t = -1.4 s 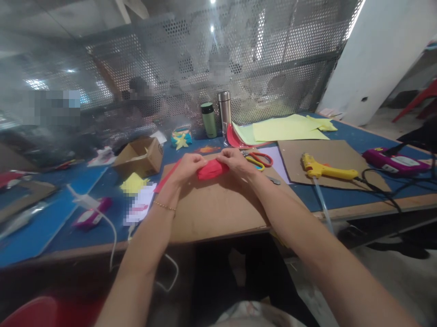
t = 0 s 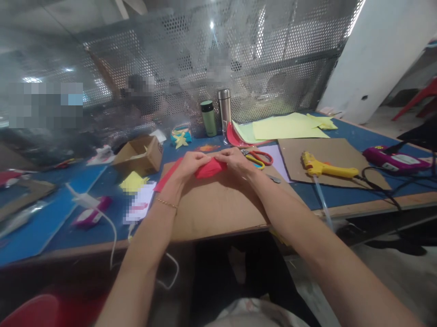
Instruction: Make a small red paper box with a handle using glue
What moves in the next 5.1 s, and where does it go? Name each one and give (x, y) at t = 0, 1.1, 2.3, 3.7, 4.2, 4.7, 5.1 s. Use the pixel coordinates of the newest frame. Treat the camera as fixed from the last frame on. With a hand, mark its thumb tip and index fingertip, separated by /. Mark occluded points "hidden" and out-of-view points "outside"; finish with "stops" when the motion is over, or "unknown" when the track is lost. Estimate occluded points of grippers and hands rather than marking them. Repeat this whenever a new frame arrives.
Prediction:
small folded red paper box: (211, 169) (214, 164) (214, 168) (217, 173) (217, 173) (217, 166) (208, 160)
red paper strip: (166, 176) (166, 176) (175, 183) (214, 208) (214, 210) (212, 213) (211, 213)
left hand: (211, 160)/(208, 166) (212, 169)/(213, 157) (182, 187)/(180, 184) (192, 216)/(199, 212) (192, 217)/(200, 213) (191, 217)/(199, 218) (190, 218)/(198, 218)
right hand: (213, 156)/(218, 163) (219, 157)/(222, 162) (219, 152)/(217, 157) (247, 200)/(246, 203) (265, 157)/(267, 140) (224, 172)/(228, 171) (226, 164)/(224, 168)

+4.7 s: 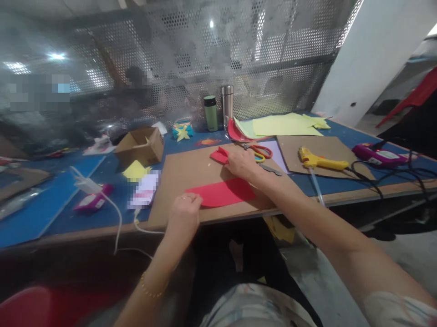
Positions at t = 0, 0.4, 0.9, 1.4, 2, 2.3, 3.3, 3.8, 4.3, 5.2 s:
small folded red paper box: (221, 156) (211, 150) stops
red paper strip: (220, 193) (219, 194) (221, 190) (226, 185) (223, 184) (223, 184) (222, 185) (222, 184) (223, 184) (225, 181)
left hand: (195, 203)/(202, 204) (194, 204)/(201, 204) (197, 201)/(201, 205) (202, 195)/(206, 197) (198, 185)/(199, 190) (197, 186)/(196, 192) (193, 187)/(193, 184) (192, 186)/(193, 184) (193, 185)/(195, 186) (202, 183)/(205, 188)
right hand: (226, 163)/(229, 163) (229, 154)/(226, 159) (296, 172)/(288, 169) (250, 191)/(245, 196) (246, 177)/(249, 182) (248, 177)/(251, 182) (248, 179)/(252, 182) (248, 178)/(251, 181) (248, 178)/(251, 181) (248, 176)/(242, 178)

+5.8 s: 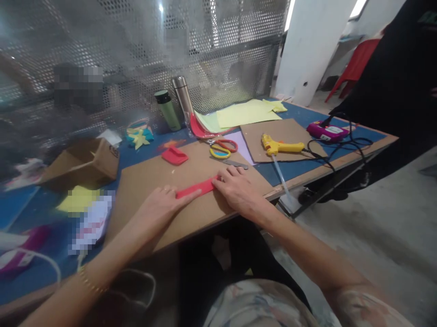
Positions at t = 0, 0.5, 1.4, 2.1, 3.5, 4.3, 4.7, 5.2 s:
red paper strip: (193, 190) (194, 190) (194, 192) (183, 196) (198, 194) (196, 202) stops
small metal knife: (236, 164) (236, 164) (236, 164) (236, 164) (236, 167) (227, 172) (227, 175) (227, 171)
left hand: (175, 200)/(197, 191) (176, 200)/(198, 191) (179, 210)/(184, 204) unknown
right hand: (218, 186)/(216, 187) (214, 212)/(211, 191) (206, 214)/(203, 190) (202, 217)/(201, 192) (241, 168)/(242, 173) (237, 176)/(238, 176) (240, 179)/(238, 180) (242, 172)/(238, 173)

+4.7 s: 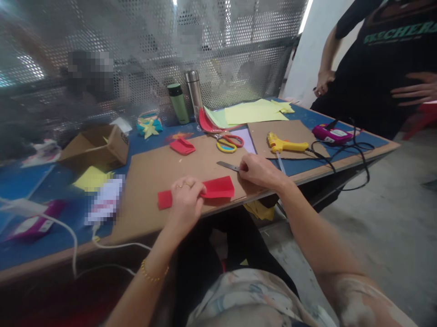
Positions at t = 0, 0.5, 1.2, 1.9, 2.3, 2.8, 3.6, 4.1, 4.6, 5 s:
small metal knife: (231, 167) (232, 163) (246, 171) (245, 194) (242, 195) (240, 198) (230, 201) (227, 199) (226, 200) (220, 200)
left hand: (199, 193)/(204, 195) (202, 194)/(207, 200) (204, 194)/(209, 189) (210, 195)/(222, 189) (206, 193)/(221, 187) (206, 194)/(221, 187) (202, 195)/(210, 186) (200, 216)/(199, 201) (195, 199)/(203, 190) (191, 200)/(203, 190)
right hand: (243, 172)/(241, 173) (246, 165)/(241, 167) (251, 175)/(252, 184) (251, 194)/(246, 195) (248, 195)/(240, 195) (248, 199)/(240, 200) (235, 203)/(233, 203) (240, 203)/(228, 201) (241, 203)/(228, 202) (232, 202)/(221, 202)

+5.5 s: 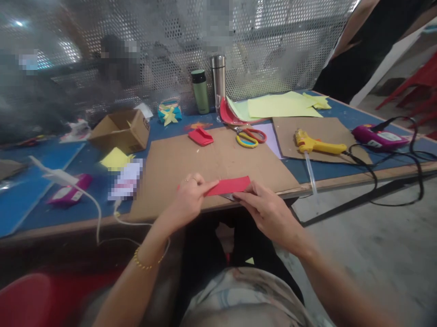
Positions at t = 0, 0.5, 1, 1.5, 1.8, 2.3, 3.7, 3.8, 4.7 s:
small metal knife: (231, 197) (224, 198) (219, 201) (217, 201) (212, 203) (206, 205) (205, 206) (205, 206) (209, 208)
left hand: (202, 190)/(219, 182) (203, 190)/(219, 183) (205, 189)/(219, 185) (186, 192)/(201, 189) (187, 192)/(202, 189) (189, 191)/(203, 190) (187, 191)/(204, 190) (186, 192)/(204, 191) (189, 193)/(202, 192)
right hand: (243, 199)/(231, 198) (236, 202)/(225, 202) (232, 202)/(219, 202) (229, 202)/(221, 202) (228, 204)/(218, 203) (221, 205)/(213, 205) (221, 206)/(213, 205) (221, 205)/(214, 204) (226, 208)/(214, 206)

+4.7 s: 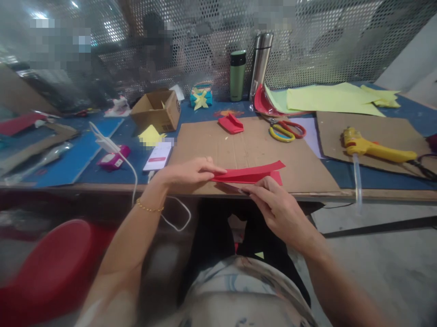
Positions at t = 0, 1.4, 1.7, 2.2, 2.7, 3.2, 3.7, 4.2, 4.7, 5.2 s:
red paper strip: (244, 176) (244, 176) (243, 172) (242, 175) (237, 163) (230, 154) (219, 159) (233, 167) (248, 185) (245, 167)
small metal knife: (241, 190) (270, 159) (287, 138) (294, 145) stops
left hand: (215, 175)/(227, 176) (217, 175)/(223, 168) (225, 177)/(222, 167) (225, 179)/(222, 168) (210, 157)/(212, 159) (212, 153)/(207, 159) (212, 152)/(201, 158) (190, 132)/(187, 138) (233, 192)/(236, 180) (222, 168)/(223, 168)
right hand: (252, 195)/(239, 191) (277, 173)/(262, 167) (292, 143)/(283, 143) (266, 177)/(260, 169) (263, 182)/(264, 168) (268, 167)/(268, 144) (241, 165)/(235, 155) (253, 183)/(251, 166) (269, 188)/(262, 185) (270, 164)/(265, 160)

